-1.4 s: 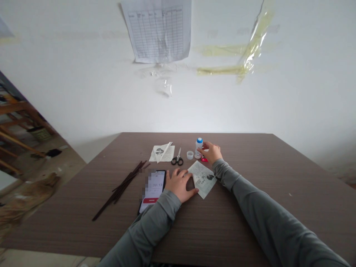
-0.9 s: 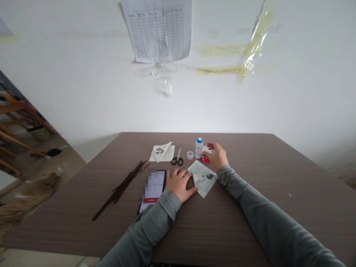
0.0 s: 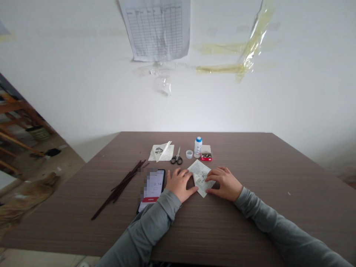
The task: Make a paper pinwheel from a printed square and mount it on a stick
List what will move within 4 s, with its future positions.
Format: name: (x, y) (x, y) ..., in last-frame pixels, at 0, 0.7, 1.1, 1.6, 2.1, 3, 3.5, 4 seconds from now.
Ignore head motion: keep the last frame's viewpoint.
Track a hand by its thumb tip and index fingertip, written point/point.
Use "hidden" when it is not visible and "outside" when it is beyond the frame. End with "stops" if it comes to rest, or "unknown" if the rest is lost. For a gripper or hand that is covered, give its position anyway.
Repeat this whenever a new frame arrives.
right hand: (207, 188)/(204, 183) (206, 187)/(203, 182) (212, 183)/(203, 180) (207, 180)/(205, 183) (205, 176)/(203, 177) stops

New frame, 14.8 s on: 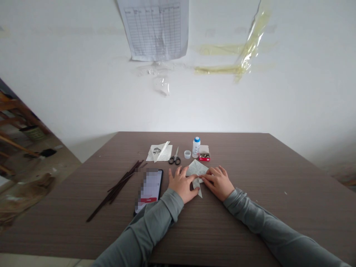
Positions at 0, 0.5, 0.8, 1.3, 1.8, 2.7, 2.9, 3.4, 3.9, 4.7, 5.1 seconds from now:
printed paper pinwheel square: (197, 176) (197, 176) (197, 176) (197, 176) (198, 175) (198, 177) (199, 178) (200, 178) (201, 179) (204, 178) (204, 178)
left hand: (196, 189)/(197, 178) (196, 189)/(197, 176) (196, 189)/(197, 175) (195, 189)/(197, 176) (194, 188)/(195, 172) (190, 188)/(194, 173) (189, 186)/(193, 172) (186, 184)/(190, 169) (185, 183)/(190, 169) (187, 184)/(191, 177) (186, 184)/(191, 176)
right hand: (202, 177)/(197, 179) (203, 177)/(196, 178) (203, 177)/(197, 178) (202, 176)/(197, 177) (205, 174)/(200, 177) (208, 178)/(201, 179) (209, 178)/(201, 177) (208, 179)/(200, 175) (207, 180)/(199, 178) (208, 179)/(203, 171) (210, 172)/(203, 164)

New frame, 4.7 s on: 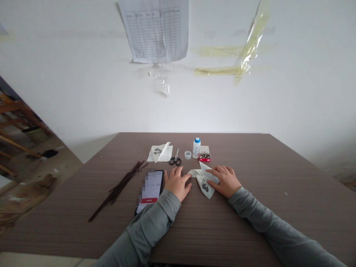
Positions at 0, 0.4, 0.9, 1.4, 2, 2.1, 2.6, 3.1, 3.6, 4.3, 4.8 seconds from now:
glue bottle with blue top: (196, 148) (196, 148) (196, 148) (196, 148) (196, 147) (197, 147) (211, 156) (217, 159) (211, 164) (206, 166) (207, 166)
left hand: (187, 184)/(191, 178) (187, 184)/(191, 177) (186, 185)/(191, 176) (186, 185)/(191, 176) (188, 186)/(192, 177) (189, 186)/(192, 177) (195, 190)/(191, 178) (197, 191)/(191, 178) (197, 190)/(191, 176) (198, 192)/(193, 175) (198, 193)/(192, 175)
right hand: (209, 180)/(204, 171) (211, 172)/(203, 165) (201, 158)/(193, 152) (200, 155)/(190, 150) (201, 156)/(190, 146) (202, 155)/(192, 146) (215, 157)/(207, 148) (208, 162)/(213, 164) (204, 166)/(207, 167) (200, 169)/(206, 172) (200, 169)/(207, 172)

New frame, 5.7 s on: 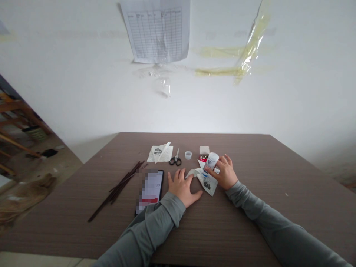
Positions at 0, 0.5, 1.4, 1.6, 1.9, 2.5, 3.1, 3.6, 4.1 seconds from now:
glue bottle with blue top: (211, 163) (215, 160) (217, 160) (215, 164) (214, 160) stops
left hand: (199, 193)/(194, 177) (199, 193)/(194, 177) (193, 188)/(193, 179) (188, 182)/(190, 178) (187, 180)/(190, 177) (193, 188)/(192, 180) stops
right hand: (204, 166)/(210, 170) (207, 162)/(211, 164) (208, 163)/(210, 163) (210, 164)/(207, 158) (219, 162)/(209, 153) (217, 161)/(209, 158) (213, 159)/(223, 159) (213, 158)/(218, 155) (214, 158)/(217, 156)

